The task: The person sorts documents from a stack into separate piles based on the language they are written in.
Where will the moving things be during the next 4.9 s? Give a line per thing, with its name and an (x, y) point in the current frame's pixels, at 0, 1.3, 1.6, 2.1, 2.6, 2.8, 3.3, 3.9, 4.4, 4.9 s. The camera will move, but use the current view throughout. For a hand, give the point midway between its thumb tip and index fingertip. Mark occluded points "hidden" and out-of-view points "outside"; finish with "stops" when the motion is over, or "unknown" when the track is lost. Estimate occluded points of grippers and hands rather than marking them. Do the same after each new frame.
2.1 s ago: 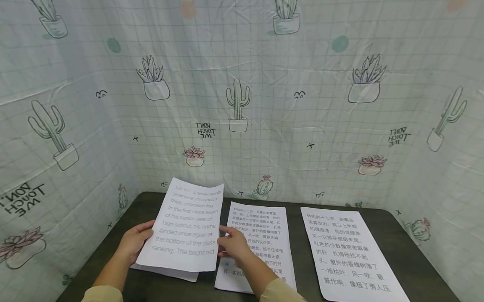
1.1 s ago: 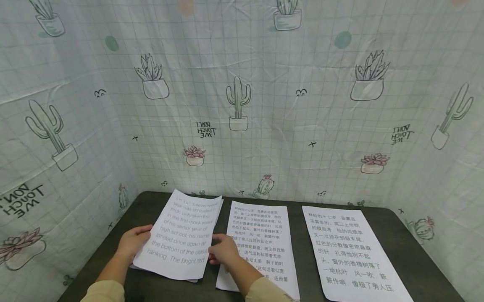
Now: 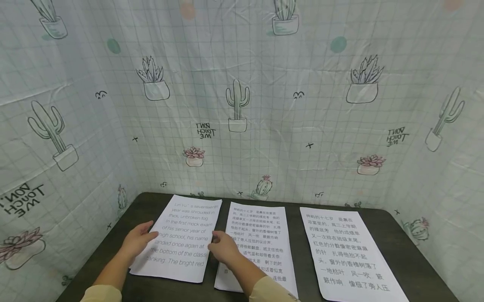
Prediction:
left hand: (164, 226) (212, 226) (220, 229) (228, 235) (230, 239) (231, 242) (236, 245) (236, 246) (237, 246) (234, 236)
right hand: (219, 238) (252, 235) (267, 236) (292, 239) (303, 247) (303, 250) (297, 253) (299, 252) (299, 249) (298, 242)

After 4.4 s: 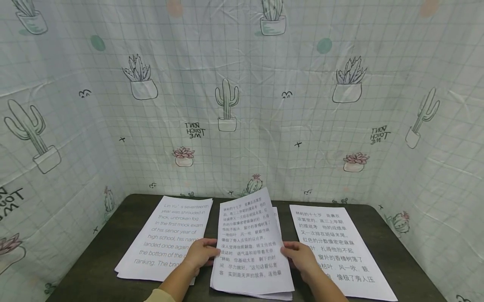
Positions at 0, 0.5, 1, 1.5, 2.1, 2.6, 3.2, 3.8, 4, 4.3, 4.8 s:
white sheet with small Chinese text: (250, 242) (248, 235) (262, 227) (285, 227) (309, 229) (328, 231) (336, 243) (336, 249) stops
left hand: (228, 245) (225, 235) (236, 228) (257, 226) (280, 227) (297, 230) (307, 243) (311, 255) (312, 255) (307, 250) (279, 235)
right hand: (289, 245) (288, 239) (305, 235) (327, 237) (352, 239) (367, 240) (382, 252) (379, 255) (380, 255) (381, 250) (352, 237)

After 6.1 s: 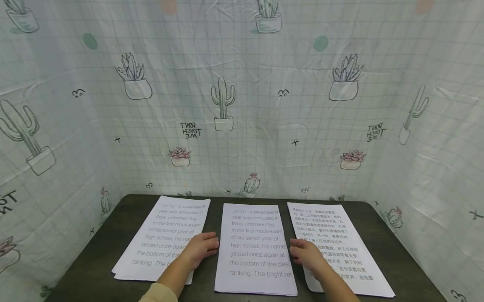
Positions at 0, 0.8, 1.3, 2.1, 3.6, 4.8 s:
white sheet with English text: (253, 247) (252, 246) (252, 244) (250, 244) (200, 225) (169, 235)
left hand: (226, 237) (232, 251) (230, 248) (228, 243) (176, 233) (143, 240)
right hand: (298, 244) (291, 255) (291, 253) (291, 252) (241, 234) (208, 238)

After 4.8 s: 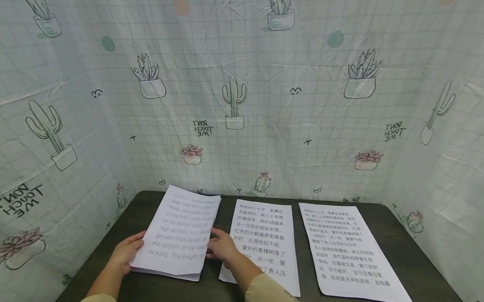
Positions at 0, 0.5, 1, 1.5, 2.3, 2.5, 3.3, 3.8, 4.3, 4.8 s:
left hand: (156, 235) (155, 237) (155, 236) (164, 231) (220, 225) (227, 225) (233, 240) (236, 246) stops
right hand: (218, 235) (217, 238) (217, 239) (222, 236) (259, 231) (271, 231) (304, 251) (304, 256) (302, 253) (301, 250)

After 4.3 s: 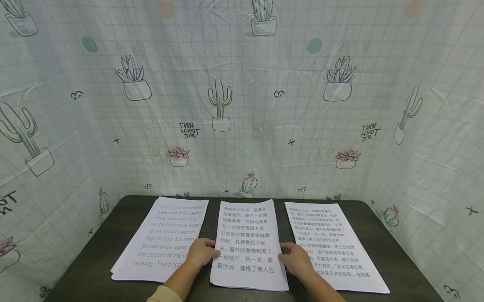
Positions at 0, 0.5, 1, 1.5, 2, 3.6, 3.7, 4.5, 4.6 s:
white sheet with large Chinese text: (249, 243) (248, 239) (247, 236) (252, 225) (268, 221) (330, 231) (331, 232) (332, 242) (332, 243)
left hand: (226, 247) (226, 246) (224, 244) (228, 234) (241, 229) (304, 240) (306, 241) (313, 252) (313, 253)
right hand: (289, 250) (287, 247) (287, 242) (293, 238) (309, 235) unknown

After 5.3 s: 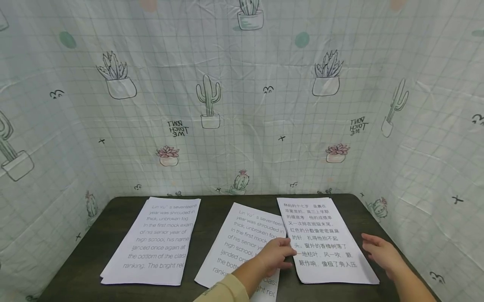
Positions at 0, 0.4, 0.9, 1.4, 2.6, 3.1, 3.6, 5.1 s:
white sheet with English text: (244, 250) (244, 250) (244, 250) (244, 250) (240, 246) (235, 227) (219, 220) (155, 229)
left hand: (302, 244) (284, 237) (236, 225) (214, 234) (213, 255) (209, 239) (191, 234) (125, 241)
right hand: (369, 239) (360, 236) (333, 235) (301, 250) (281, 260) (276, 241) (258, 233) (196, 242)

